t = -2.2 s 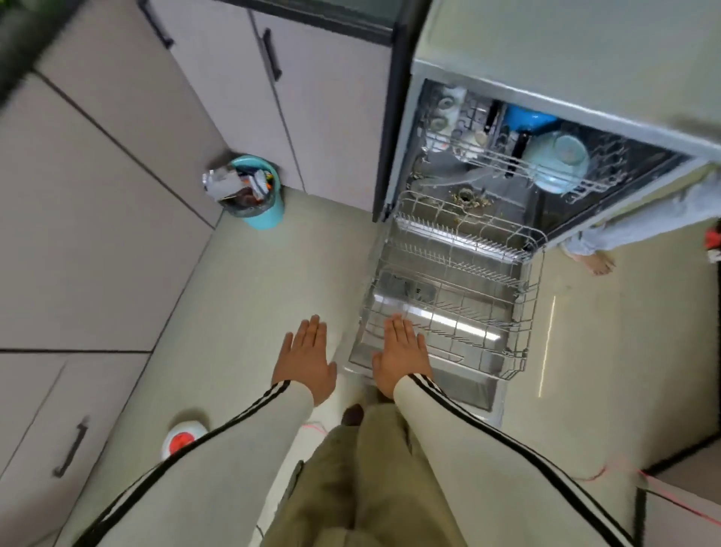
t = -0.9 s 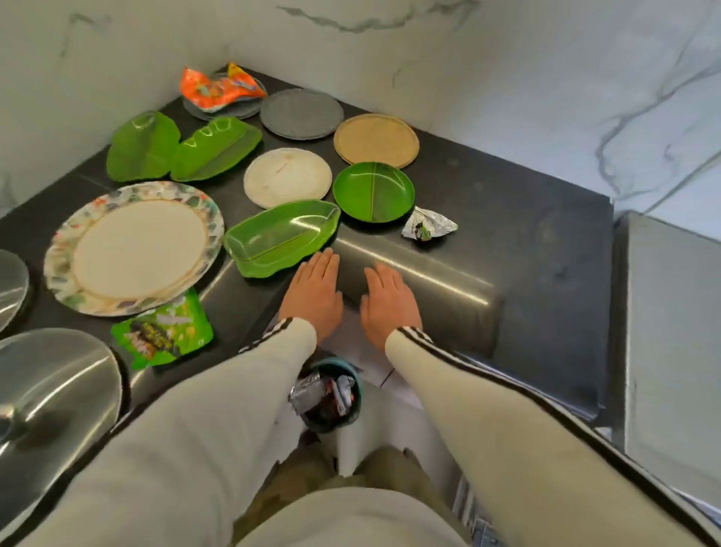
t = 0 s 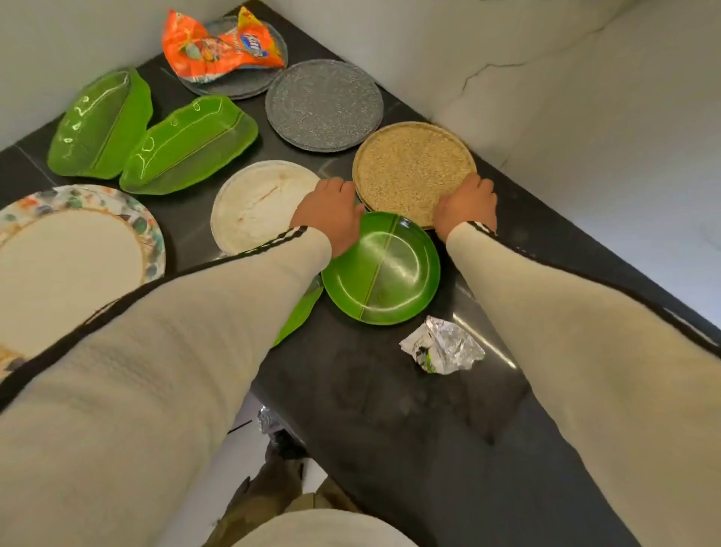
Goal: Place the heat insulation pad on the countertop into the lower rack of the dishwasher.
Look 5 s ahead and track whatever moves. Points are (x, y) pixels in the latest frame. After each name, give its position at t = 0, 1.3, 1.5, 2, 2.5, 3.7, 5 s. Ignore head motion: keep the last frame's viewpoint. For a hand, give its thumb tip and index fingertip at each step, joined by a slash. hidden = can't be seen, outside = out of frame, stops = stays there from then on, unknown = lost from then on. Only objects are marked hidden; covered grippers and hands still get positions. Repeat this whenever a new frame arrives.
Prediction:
tan speckled round plate (heat pad): (413, 173) (450, 189) (472, 260) outside outside outside outside
dark gray speckled plate: (324, 105) (328, 93) (334, 133) outside outside outside outside
left hand: (359, 202)/(347, 190) (303, 122)/(309, 99) (309, 171)/(319, 157) outside outside outside outside
right hand: (450, 194)/(470, 183) (527, 182)/(522, 187) (555, 263)/(564, 258) outside outside outside outside

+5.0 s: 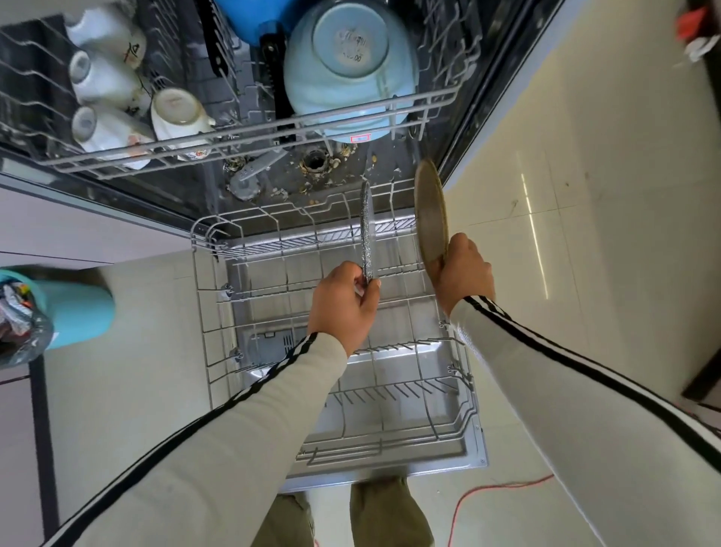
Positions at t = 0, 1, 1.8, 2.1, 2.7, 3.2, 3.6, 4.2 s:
tan speckled round plate (heat pad): (430, 220) (417, 224) (450, 236) (434, 244) (430, 249) (433, 228) (427, 223) (435, 229)
dark gray speckled plate: (367, 233) (368, 234) (373, 239) (372, 240) (373, 238) (370, 242) (367, 246) (406, 235)
left hand: (375, 280)/(363, 286) (378, 283)/(366, 289) (377, 287)/(363, 294) (376, 287)/(363, 294) (376, 287)/(363, 295) (375, 290)/(361, 299) (372, 293)/(360, 300) (407, 295)/(397, 291)
right hand: (439, 256)/(451, 258) (425, 278)/(431, 285) (455, 281)/(468, 306) (448, 279)/(461, 308) (442, 277)/(452, 303) (446, 257)/(458, 281) (445, 228)/(460, 240) (402, 264)/(404, 287)

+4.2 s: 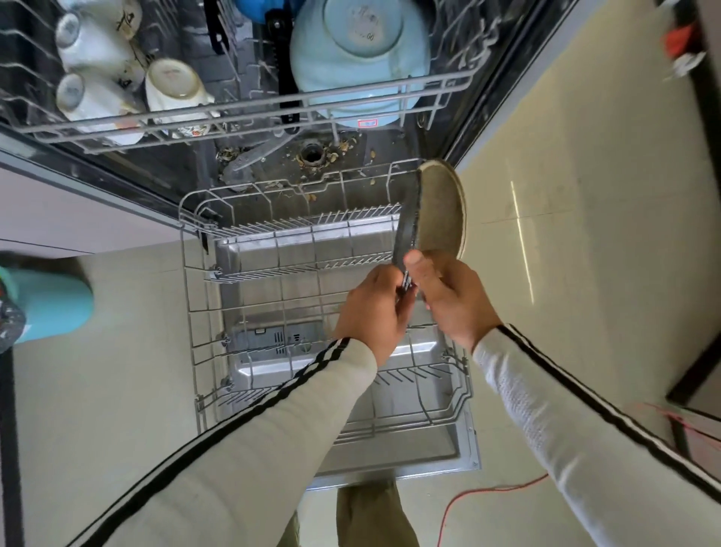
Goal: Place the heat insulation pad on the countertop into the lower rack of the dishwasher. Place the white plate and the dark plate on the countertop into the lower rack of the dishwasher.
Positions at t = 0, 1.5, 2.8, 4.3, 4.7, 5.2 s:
dark gray speckled plate: (408, 229) (420, 209) stops
left hand: (412, 288)/(400, 284) (324, 373)/(319, 326) unknown
right hand: (410, 253)/(409, 279) (401, 306)/(417, 294) unknown

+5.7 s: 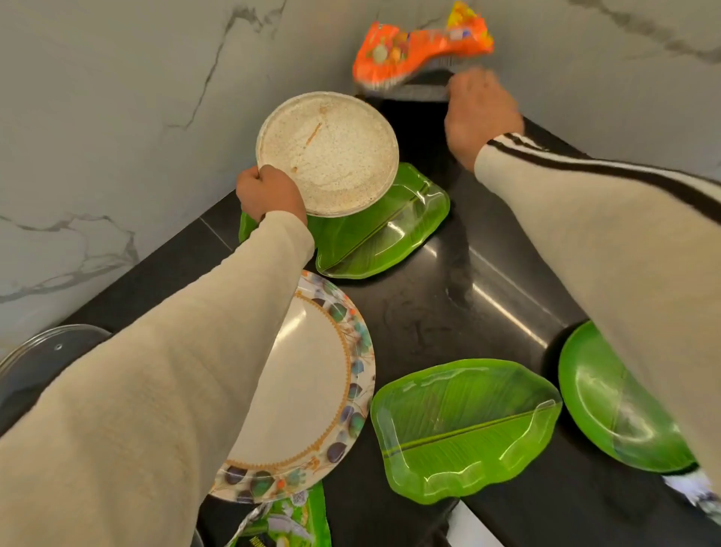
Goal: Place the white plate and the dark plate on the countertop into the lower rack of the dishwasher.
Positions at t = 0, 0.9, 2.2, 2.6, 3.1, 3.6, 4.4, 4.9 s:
dark gray speckled plate: (422, 87) outside outside outside outside outside outside outside
small off-white round plate: (327, 153) (638, 373) outside outside outside outside outside outside
orange and white crumpled packet: (421, 47) (469, 100) stops
left hand: (262, 179)/(271, 179) (492, 315)/(477, 296) outside outside outside outside outside outside
right hand: (462, 103)/(461, 91) outside outside outside outside outside outside outside

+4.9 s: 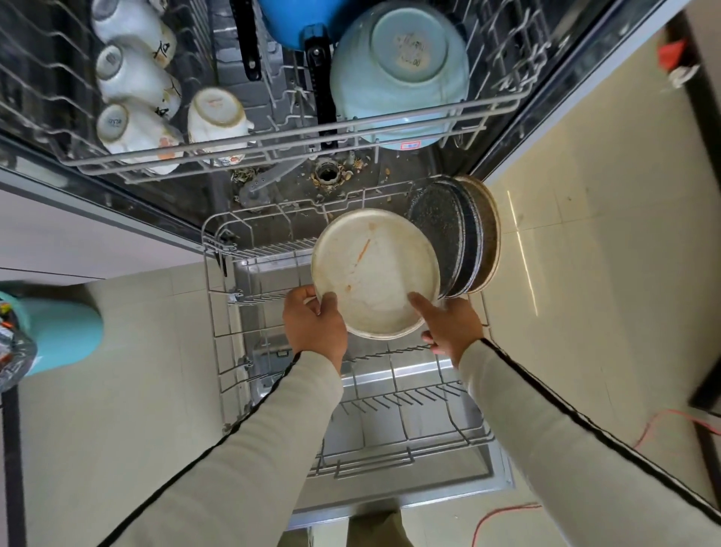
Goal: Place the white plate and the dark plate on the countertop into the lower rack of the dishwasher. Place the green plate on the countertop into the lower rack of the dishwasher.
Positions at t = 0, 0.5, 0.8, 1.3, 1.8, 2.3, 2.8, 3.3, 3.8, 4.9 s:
small off-white round plate: (375, 273) (433, 215) (428, 215) (413, 242) (423, 242) stops
left hand: (332, 295)/(322, 291) (341, 327)/(321, 286) (335, 350)/(327, 306) (329, 422)/(315, 376) (306, 474)/(294, 420) outside unknown
right hand: (410, 293)/(428, 297) (441, 246)/(447, 255) (432, 245)/(442, 249) (413, 265)/(428, 266) (429, 328)/(441, 296) outside unknown

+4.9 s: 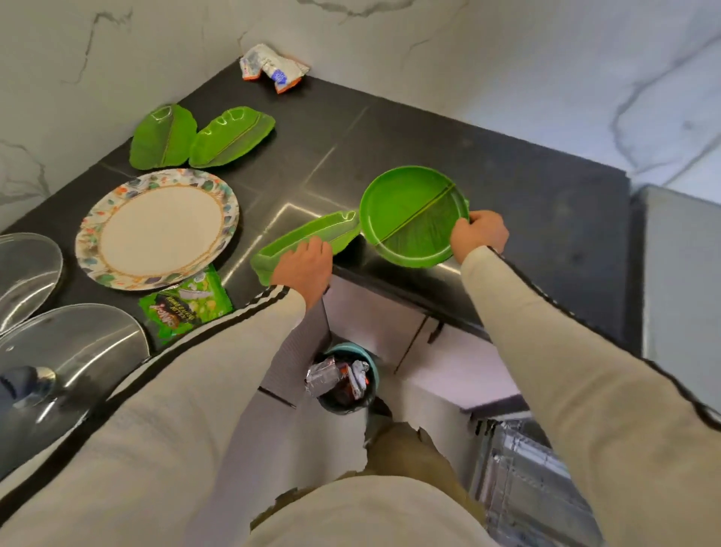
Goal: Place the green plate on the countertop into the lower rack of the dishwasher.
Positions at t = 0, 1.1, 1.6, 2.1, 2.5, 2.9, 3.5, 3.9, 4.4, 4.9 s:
round green plate: (413, 215) outside outside (683, 532) (665, 518) (644, 517) stops
green leaf-shaped plate: (306, 240) outside outside (615, 520) (621, 527) (617, 521) (623, 530) (651, 516) (625, 520) (624, 519)
left hand: (318, 265)/(322, 256) outside outside (607, 545)/(605, 545) outside (607, 542)/(603, 541) outside/(626, 544) (610, 546)/(609, 534) (593, 545)/(594, 533) outside/(583, 544)
right hand: (467, 223)/(465, 219) outside outside outside outside/(671, 545) (625, 537)/outside outside outside (612, 546)/outside outside

